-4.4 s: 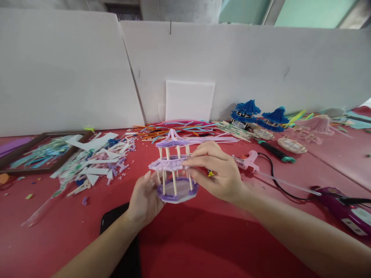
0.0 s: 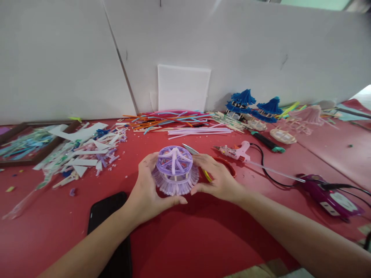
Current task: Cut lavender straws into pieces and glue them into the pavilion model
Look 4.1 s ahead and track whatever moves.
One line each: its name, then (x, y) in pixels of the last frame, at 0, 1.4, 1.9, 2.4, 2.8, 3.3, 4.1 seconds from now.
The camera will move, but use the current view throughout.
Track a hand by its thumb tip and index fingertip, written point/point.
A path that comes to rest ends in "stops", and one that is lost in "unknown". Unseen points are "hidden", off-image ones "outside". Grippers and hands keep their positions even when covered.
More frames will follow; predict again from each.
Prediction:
left hand: (185, 199)/(159, 155) (168, 186)/(174, 188) (166, 187)/(174, 192) (169, 188)/(173, 190) (169, 187)/(176, 187) (163, 193)/(170, 191) (171, 189)/(173, 187)
right hand: (190, 195)/(185, 160) (184, 188)/(181, 189) (186, 186)/(180, 190) (188, 187)/(186, 185) (185, 186)/(180, 187) (189, 186)/(188, 182) (188, 188)/(184, 188)

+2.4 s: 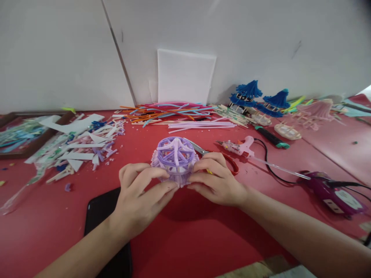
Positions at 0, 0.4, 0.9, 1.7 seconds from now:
left hand: (169, 185)/(174, 186) (169, 183)/(177, 183) (162, 189)/(171, 187) (171, 185)/(174, 183)

